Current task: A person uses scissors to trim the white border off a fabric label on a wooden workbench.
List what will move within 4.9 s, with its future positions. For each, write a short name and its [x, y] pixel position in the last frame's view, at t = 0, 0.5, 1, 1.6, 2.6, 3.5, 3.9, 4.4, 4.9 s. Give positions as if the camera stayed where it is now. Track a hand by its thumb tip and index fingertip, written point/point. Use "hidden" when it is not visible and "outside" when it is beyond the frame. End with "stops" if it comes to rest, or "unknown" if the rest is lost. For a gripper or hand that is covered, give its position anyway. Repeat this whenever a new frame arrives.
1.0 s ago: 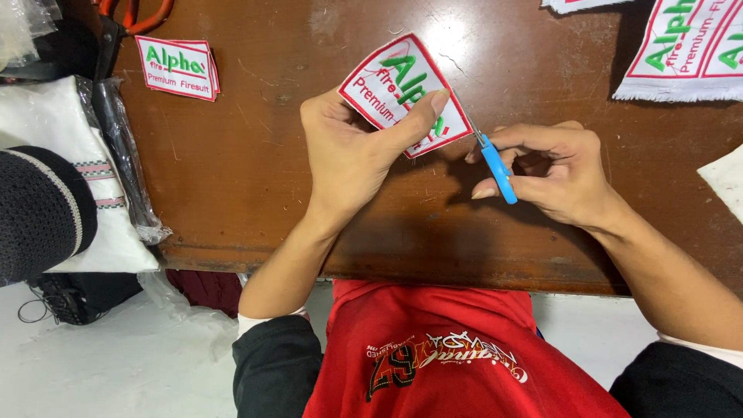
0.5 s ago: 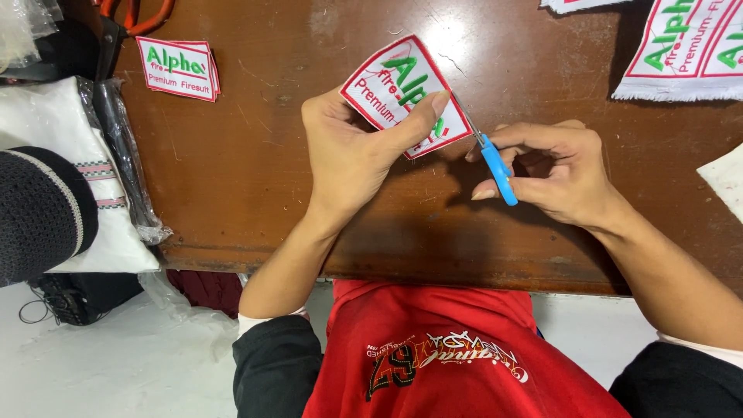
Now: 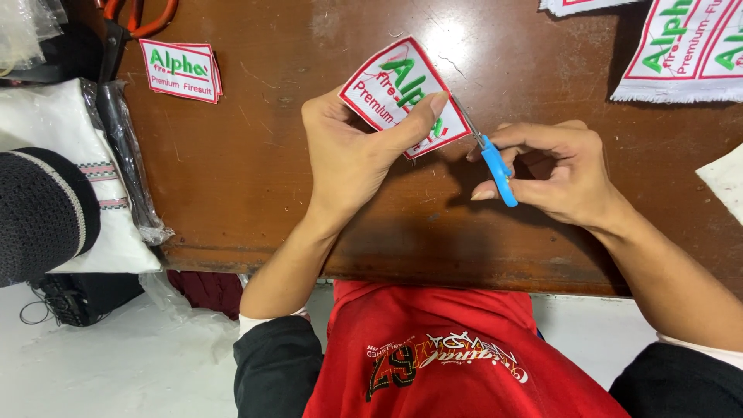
left hand: [441, 98]/[413, 129] [439, 101]/[421, 109] [441, 98]/[423, 113] [437, 100]/[412, 118] [437, 100]/[412, 118] [438, 98]/[406, 126] [440, 99]/[410, 122] [441, 99]/[416, 118] [443, 102]/[418, 120]
right hand: [475, 198]/[484, 154] [469, 188]/[485, 141] [470, 182]/[485, 137] [476, 200]/[479, 152] stops

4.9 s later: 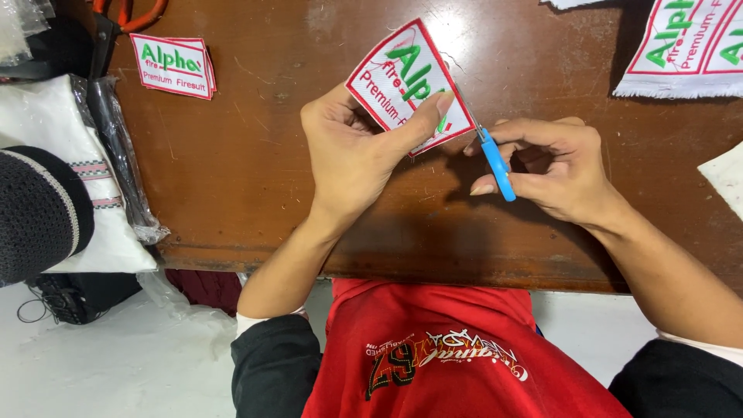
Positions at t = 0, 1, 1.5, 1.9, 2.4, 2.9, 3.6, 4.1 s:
embroidered Alpha fabric label: [411, 86] [413, 94] stops
left hand: [444, 98]/[418, 117] [443, 95]/[433, 111] [442, 97]/[414, 135] [441, 98]/[419, 129] [444, 99]/[418, 131] [442, 99]/[420, 132] [443, 95]/[419, 129] [443, 94]/[432, 113]

